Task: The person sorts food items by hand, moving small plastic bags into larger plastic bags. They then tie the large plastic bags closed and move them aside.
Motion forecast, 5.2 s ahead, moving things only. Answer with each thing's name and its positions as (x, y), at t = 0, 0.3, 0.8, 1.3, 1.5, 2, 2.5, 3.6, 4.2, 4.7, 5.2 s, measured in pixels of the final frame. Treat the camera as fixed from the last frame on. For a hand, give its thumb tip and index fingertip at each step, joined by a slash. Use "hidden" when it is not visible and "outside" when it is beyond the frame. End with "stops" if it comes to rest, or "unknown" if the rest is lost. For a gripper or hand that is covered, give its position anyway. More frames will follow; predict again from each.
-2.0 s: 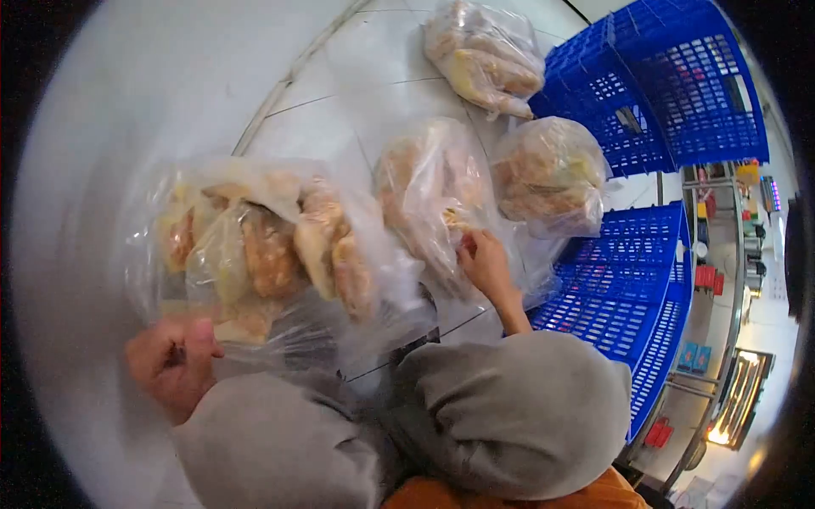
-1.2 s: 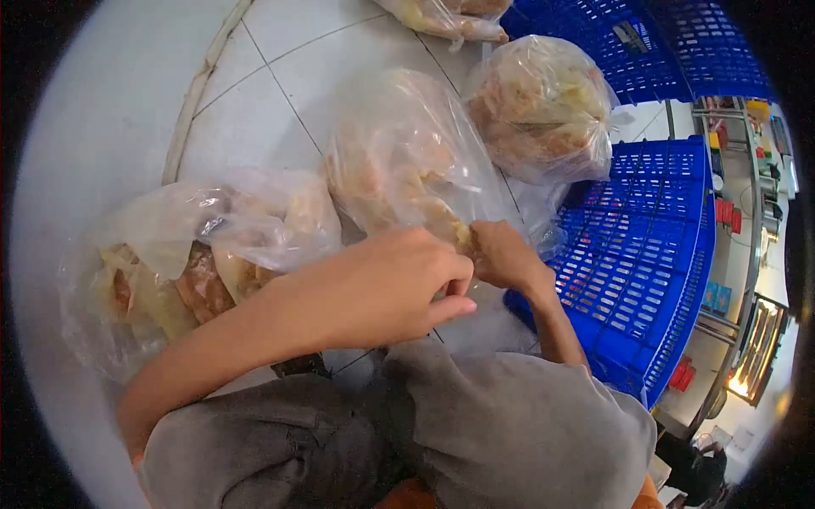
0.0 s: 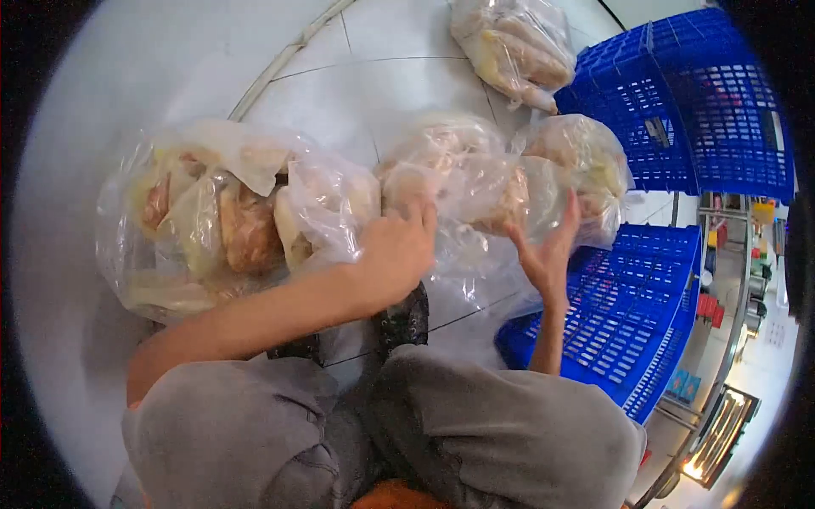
large clear plastic bag of food packets: (236, 219) (236, 219) (236, 211) (251, 218) (253, 213) (240, 226) (262, 229) (240, 234) (240, 234) (233, 247) (228, 254)
thin clear plastic bag: (446, 191) (439, 196) (438, 188) (438, 188) (438, 188) (438, 188) (438, 188) (487, 207) (482, 219) (421, 186) (421, 186)
labelled packet of frozen meat: (490, 193) (486, 193) (686, 186) (210, 366) (210, 349) (271, 298) (292, 317) stops
flat packet of orange frozen meat: hidden hidden hidden hidden hidden hidden (490, 189) (508, 239) (576, 309) (499, 264) (183, 258)
left hand: (424, 252)/(416, 199) (449, 289)/(441, 261) (229, 322)/(239, 308) (290, 366)/(280, 343) (294, 358)/(287, 339) (315, 382)/(302, 371) (328, 303)/(312, 299) (471, 229)/(437, 188) (420, 170)/(429, 140) (114, 186)/(112, 178) (118, 197)/(113, 176)
right hand: (521, 213)/(547, 186) (522, 174)/(528, 183) (789, 262)/(783, 231) (213, 372)/(267, 359) (231, 373)/(262, 383) (280, 337)/(285, 326) (467, 218)/(472, 209) (513, 275)/(515, 228) (593, 362)/(597, 325) (551, 350)/(557, 215) (279, 224)/(274, 160)

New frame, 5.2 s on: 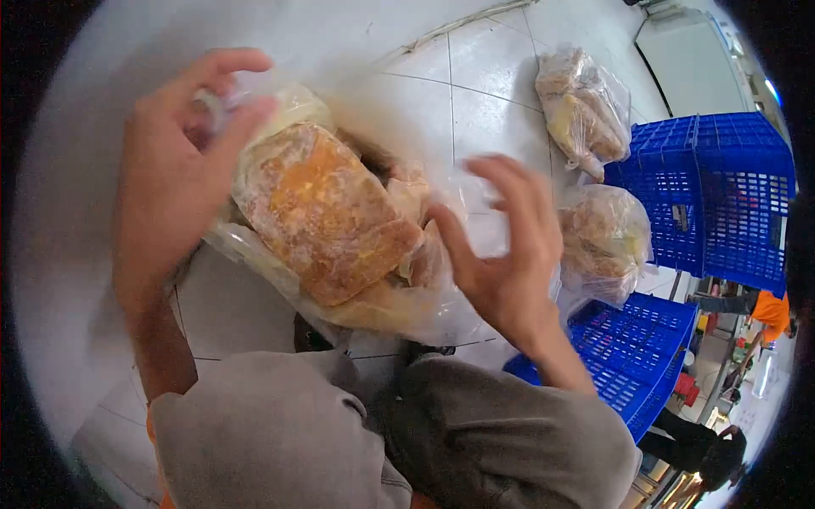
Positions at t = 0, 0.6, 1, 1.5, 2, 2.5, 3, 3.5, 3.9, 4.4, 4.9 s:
large clear plastic bag of food packets: (344, 223) (368, 191) (353, 196) (379, 196) (363, 171) (365, 173) (379, 168) (405, 165) (396, 164) (398, 162) (395, 170)
flat packet of orange frozen meat: (325, 210) (381, 194) (362, 184) (362, 184) (386, 185) (386, 188) (388, 175) (382, 148) (382, 148) (382, 148) (437, 166)
left hand: (271, 110)/(261, 85) (425, 183)/(393, 113) (307, 131)/(289, 89) (279, 115)/(274, 93) (444, 169)/(391, 95) (429, 124)/(385, 79) (426, 118)/(385, 75) (375, 7)/(374, 61) (395, 30)/(385, 141) outside/(121, 246) unknown
right hand: (433, 213)/(459, 159) (561, 141)/(530, 183) (582, 319)/(571, 327) (523, 273)/(524, 224) (525, 210)/(555, 272) (646, 282)/(640, 341) (741, 267)/(732, 327) (333, 232)/(350, 200) (294, 207)/(305, 157) (312, 267)/(341, 211) (730, 143)/(732, 205)

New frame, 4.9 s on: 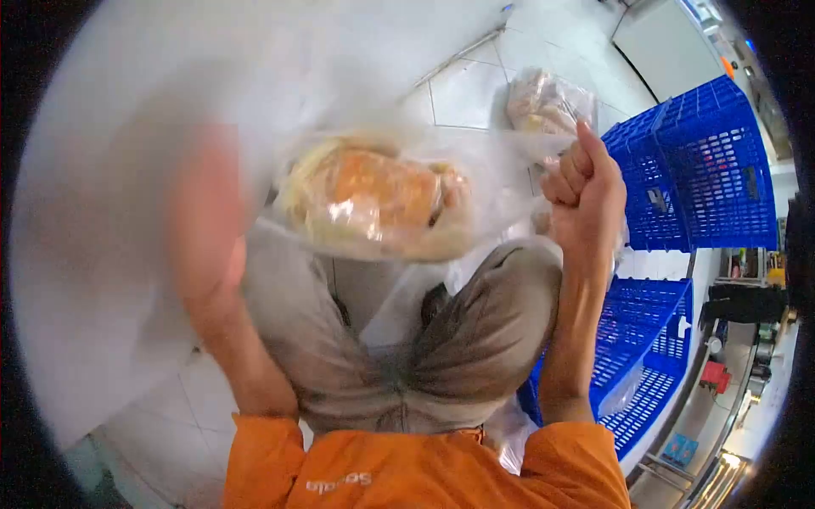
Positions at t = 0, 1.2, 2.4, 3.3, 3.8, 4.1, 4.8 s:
large clear plastic bag of food packets: (376, 197) (390, 222) stops
thin clear plastic bag: (494, 229) (494, 229) (498, 255) (530, 230) (557, 243) (560, 245) (500, 168)
flat packet of orange frozen meat: (376, 191) (370, 230) stops
packet of pinkish frozen meat: hidden hidden (514, 252) (541, 258) (573, 279) (599, 258) (591, 251)
left hand: (206, 125)/(220, 169) (575, 228)/(578, 217) (513, 215)/(489, 204) (527, 148)/(520, 156) (577, 183)/(563, 150) (547, 268)/(578, 233) (461, 150)/(477, 114)
right hand: (573, 120)/(583, 162) (559, 257)/(557, 249) (506, 252)/(502, 255) (519, 300)/(535, 281) (545, 308)/(566, 295) (576, 270)/(578, 261) (583, 295)/(596, 267)

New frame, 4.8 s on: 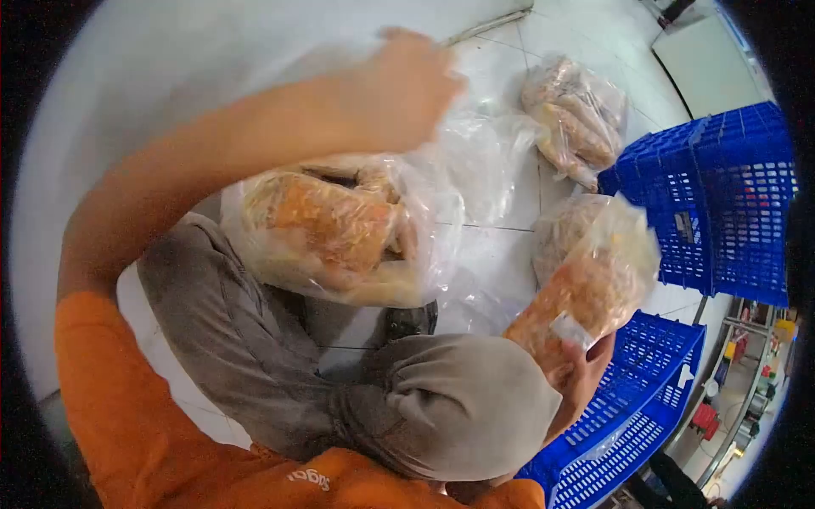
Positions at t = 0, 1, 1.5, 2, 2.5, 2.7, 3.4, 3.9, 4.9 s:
large clear plastic bag of food packets: (337, 227) (282, 215) (276, 217) (280, 209) (322, 202) (318, 218) (307, 204) (293, 198) (325, 205)
thin clear plastic bag: (478, 159) (454, 148) stops
packet of pinkish frozen meat: (588, 290) (317, 166) (316, 160) (325, 155) stops
left hand: (427, 131)/(454, 86) (186, 131)/(200, 109) (206, 120)/(213, 107) (189, 93)/(201, 87) (170, 172)/(190, 127) (268, 249)/(295, 178) (374, 224)/(372, 170) (293, 252)/(301, 153) (296, 163)/(290, 158)
right hand: (568, 341)/(597, 303) (339, 193)/(358, 139) (306, 176)/(336, 138) (340, 139)/(358, 118) (507, 204)/(490, 206) (452, 174)/(429, 199) (238, 213)/(255, 222) (278, 236)/(264, 218) (351, 156)/(345, 151)

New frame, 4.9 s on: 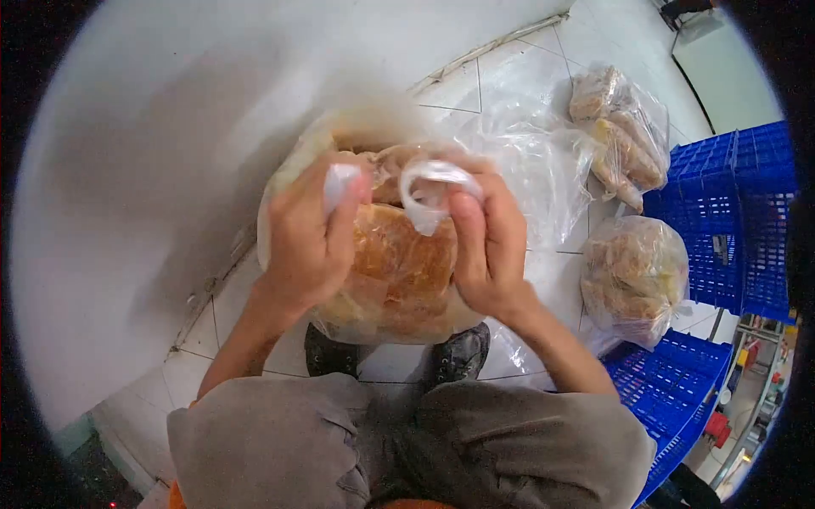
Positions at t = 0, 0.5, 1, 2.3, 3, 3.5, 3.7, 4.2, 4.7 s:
large clear plastic bag of food packets: (382, 235) (372, 229) (373, 234) (375, 243) (381, 248) (399, 245) (394, 244) (396, 237) (377, 229)
left hand: (362, 189)/(351, 180) (417, 189)/(395, 164) (411, 215)/(392, 143) (339, 182)/(362, 146) (333, 224)/(370, 203) (365, 193)/(387, 174) (360, 201)/(378, 180) (321, 175)/(334, 185) (364, 176)/(358, 183)
right hand: (448, 185)/(437, 177) (421, 164)/(405, 164) (438, 194)/(434, 172) (390, 233)/(373, 212) (386, 241)/(382, 220) (397, 251)/(381, 235) (413, 230)/(415, 208) (415, 172)/(403, 177) (384, 189)/(382, 185)

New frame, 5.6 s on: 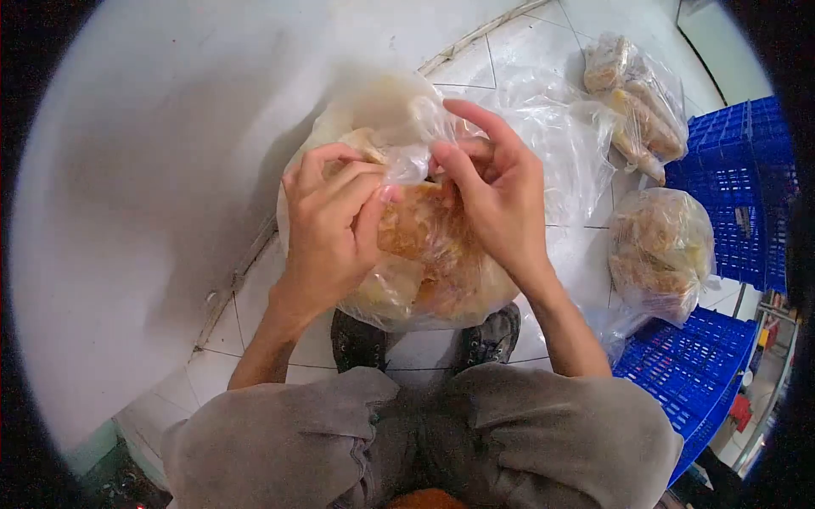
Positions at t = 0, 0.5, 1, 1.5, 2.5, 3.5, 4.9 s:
large clear plastic bag of food packets: (401, 210) (393, 213) (390, 221) (404, 221) (414, 217) (403, 230) (401, 251)
left hand: (383, 187)/(383, 185) (387, 186)/(385, 178) (358, 185)/(382, 153) (380, 177)/(393, 166) (384, 187)/(411, 154) (323, 191)/(309, 274) (406, 275)/(411, 267)
right hand: (439, 148)/(436, 114) (396, 169)/(387, 163) (417, 209)/(404, 192) (433, 221)/(416, 198) (448, 204)/(437, 237) (451, 319)/(525, 356) (443, 248)/(427, 237)

